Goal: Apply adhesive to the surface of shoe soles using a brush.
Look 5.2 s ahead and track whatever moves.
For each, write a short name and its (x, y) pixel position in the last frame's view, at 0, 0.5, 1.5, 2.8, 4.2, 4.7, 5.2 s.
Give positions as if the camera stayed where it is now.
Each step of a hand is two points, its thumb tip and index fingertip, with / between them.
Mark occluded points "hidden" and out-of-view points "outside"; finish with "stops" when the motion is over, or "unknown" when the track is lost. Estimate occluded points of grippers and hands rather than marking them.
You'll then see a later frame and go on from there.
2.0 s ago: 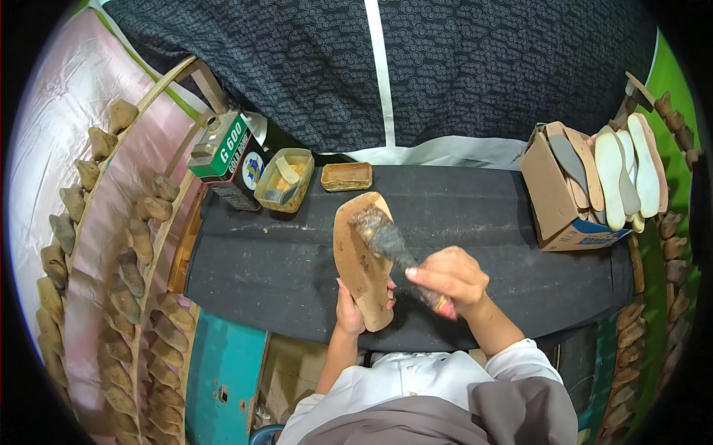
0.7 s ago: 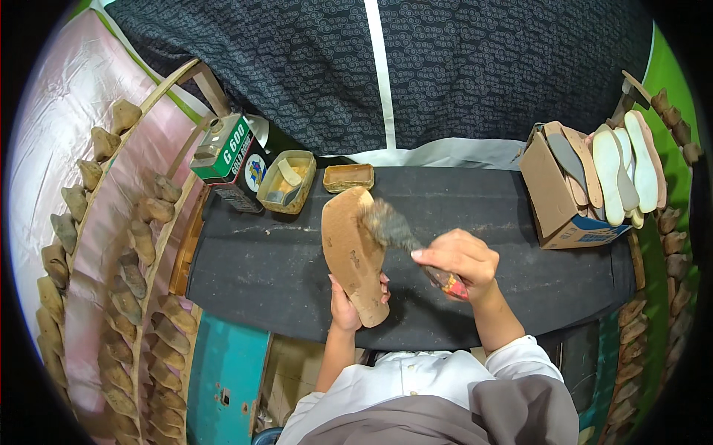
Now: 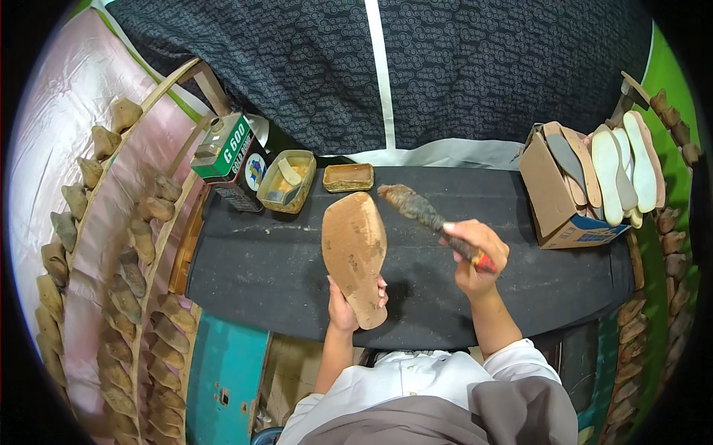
tan shoe sole: (355, 259) (318, 279) (316, 264) (333, 255) (339, 254) (341, 253) (345, 248)
glue-crusted brush with red handle: (436, 224) (372, 175) (359, 198) (397, 280) (410, 278) (413, 265) (401, 279)
left hand: (322, 275)/(371, 263) (291, 305)/(333, 278) (286, 285)/(331, 264) (301, 280)/(343, 254) (302, 276)/(347, 254) (309, 276)/(352, 252) (311, 272)/(349, 246)
right hand: (447, 243)/(446, 228) (379, 180)/(369, 170) (377, 212)/(364, 195) (407, 294)/(400, 283) (417, 292)/(412, 278) (420, 289)/(416, 271) (409, 303)/(405, 288)

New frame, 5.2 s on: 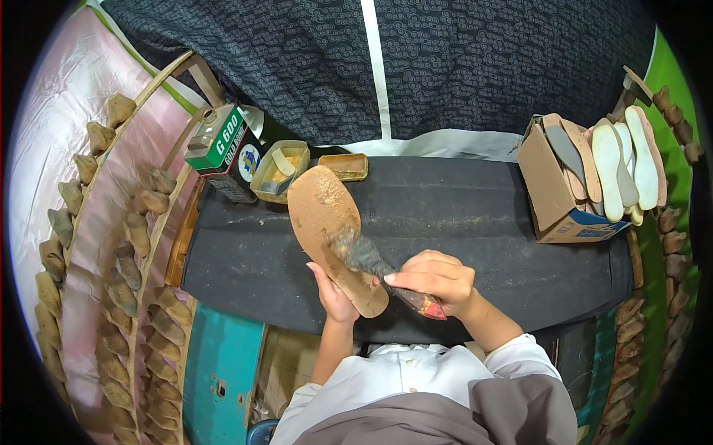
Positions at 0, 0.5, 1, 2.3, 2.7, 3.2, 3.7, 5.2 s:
tan shoe sole: (333, 240) (318, 242) (298, 245) (290, 268) (290, 266) (302, 245) (309, 246) (300, 255)
glue-crusted brush with red handle: (387, 273) (379, 279) (369, 298) (360, 163) (364, 159) (347, 286) (354, 297) (397, 321)
left hand: (298, 265)/(337, 238) (282, 268)/(315, 238) (271, 269)/(305, 241) (271, 288)/(297, 265) (271, 282)/(297, 259) (281, 264)/(308, 240) (290, 265)/(317, 242) (281, 275)/(304, 245)
right hand: (395, 298)/(389, 282) (390, 300)/(383, 286) (385, 312)/(374, 303) (374, 167)/(361, 157) (379, 163)/(373, 155) (363, 302)/(354, 290) (370, 316)/(360, 303) (413, 330)/(396, 322)

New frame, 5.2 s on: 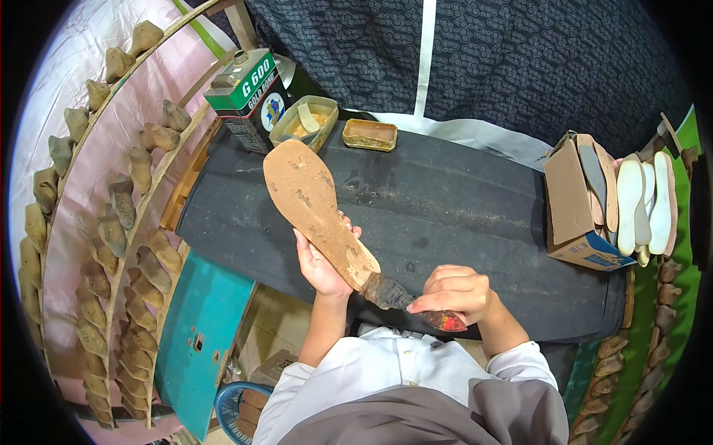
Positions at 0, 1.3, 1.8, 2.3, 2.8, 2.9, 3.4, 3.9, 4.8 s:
tan shoe sole: (316, 215) (340, 206) (360, 207) (361, 202) (337, 205) (332, 207) (321, 210) stops
glue-crusted brush with red handle: (411, 304) (428, 299) (438, 291) (435, 285) (429, 274) (431, 275) (420, 262) (407, 275) (414, 284)
left hand: (292, 232)/(323, 205) (315, 222)/(348, 198) (331, 219)/(369, 200) (326, 219)/(370, 202) (309, 228)/(351, 205) (304, 230)/(343, 205) (294, 231)/(333, 208) (294, 229)/(334, 207) (294, 225)/(335, 208)
right hand: (424, 316)/(412, 304) (441, 311)/(432, 304) (446, 305)/(441, 294) (442, 296)/(443, 280) (426, 283)/(438, 268) (425, 281)/(437, 266) (419, 264)/(430, 253) (407, 281)/(417, 268) (408, 298)/(411, 283)

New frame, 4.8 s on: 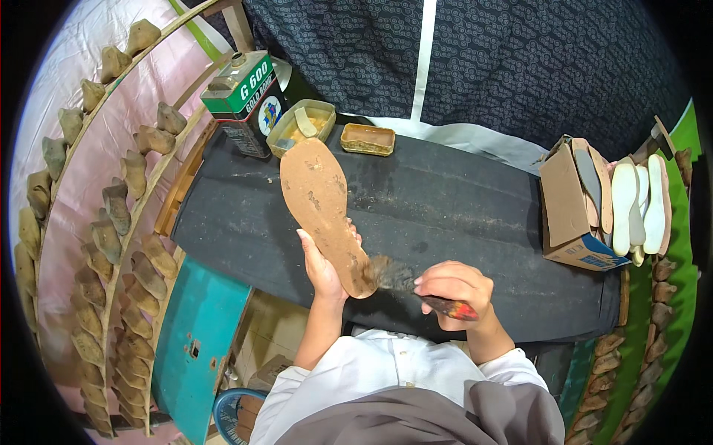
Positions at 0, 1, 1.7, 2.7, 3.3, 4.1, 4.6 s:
tan shoe sole: (324, 217) (328, 212) (315, 218) (311, 222) (301, 228) (310, 225) (311, 227)
left hand: (295, 232)/(336, 214) (298, 229)/(342, 213) (289, 239)/(324, 213) (286, 236)/(320, 212) (277, 249)/(306, 217) (283, 241)/(317, 216) (283, 241)/(319, 218)
right hand: (412, 303)/(416, 289) (413, 313)/(411, 305) (416, 316)/(420, 299) stops

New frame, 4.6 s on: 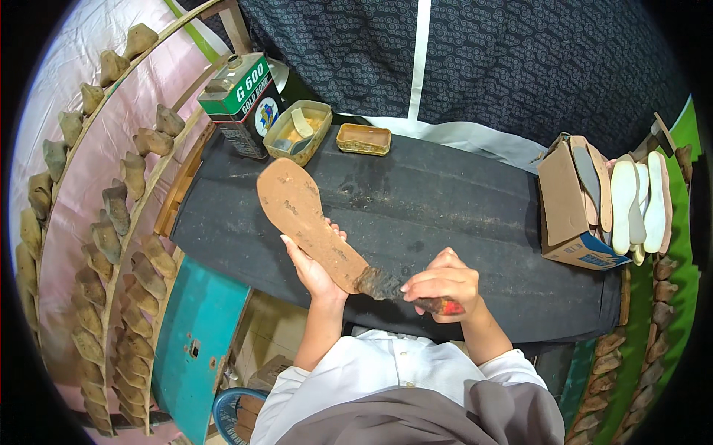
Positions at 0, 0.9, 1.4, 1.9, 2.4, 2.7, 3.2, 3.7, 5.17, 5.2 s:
tan shoe sole: (306, 226) (289, 214) (269, 226) (295, 222) (311, 231) (257, 276) outside outside outside outside
glue-crusted brush with red handle: (409, 293) (426, 174) (385, 136) (384, 144) (379, 147) stops
left hand: (279, 240)/(313, 216) (271, 243)/(310, 219) (266, 253)/(303, 231) (284, 246)/(323, 226) (303, 255)/(328, 231) (277, 289)/(290, 260) (236, 430)/(232, 409) outside (287, 440)/(285, 439) (287, 439)/(286, 438)
right hand: (410, 305)/(414, 296) (430, 180)/(433, 170) (390, 140)/(389, 129) (399, 163)/(394, 136) (370, 289)/(376, 228) (345, 322)/(346, 266) (324, 412)/(300, 392) outside/(303, 437) (306, 415)/(289, 415) (307, 414)/(290, 414)

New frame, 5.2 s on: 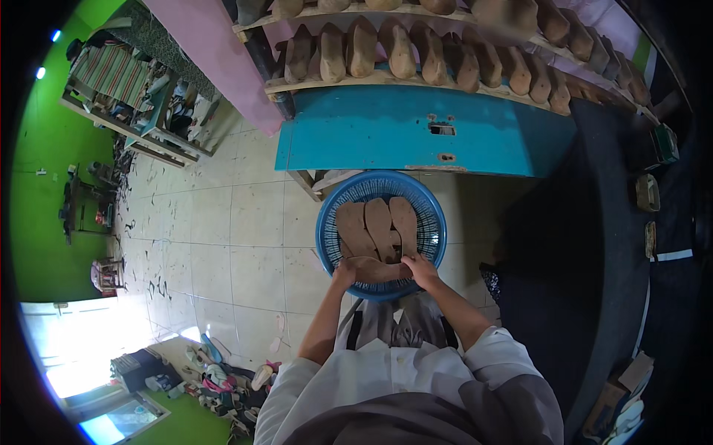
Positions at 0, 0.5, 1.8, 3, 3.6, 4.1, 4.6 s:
tan shoe sole: (373, 269) (373, 270) (403, 283) hidden hidden hidden hidden
shoe sole with white and tan sides: hidden hidden hidden hidden hidden (630, 339) (638, 272)
left hand: (352, 266)/(343, 261) (360, 274)/(357, 268) (512, 281)/(511, 277) (622, 351)/(624, 350) (615, 348)/(615, 348) (629, 326)/(628, 333) (635, 256)/(632, 280)
right hand: (411, 276)/(402, 260) (406, 270)/(402, 260) (543, 357)/(546, 361) (617, 416)/(614, 424) (612, 418)/(614, 422) (592, 378)/(598, 376) (611, 334)/(623, 328)

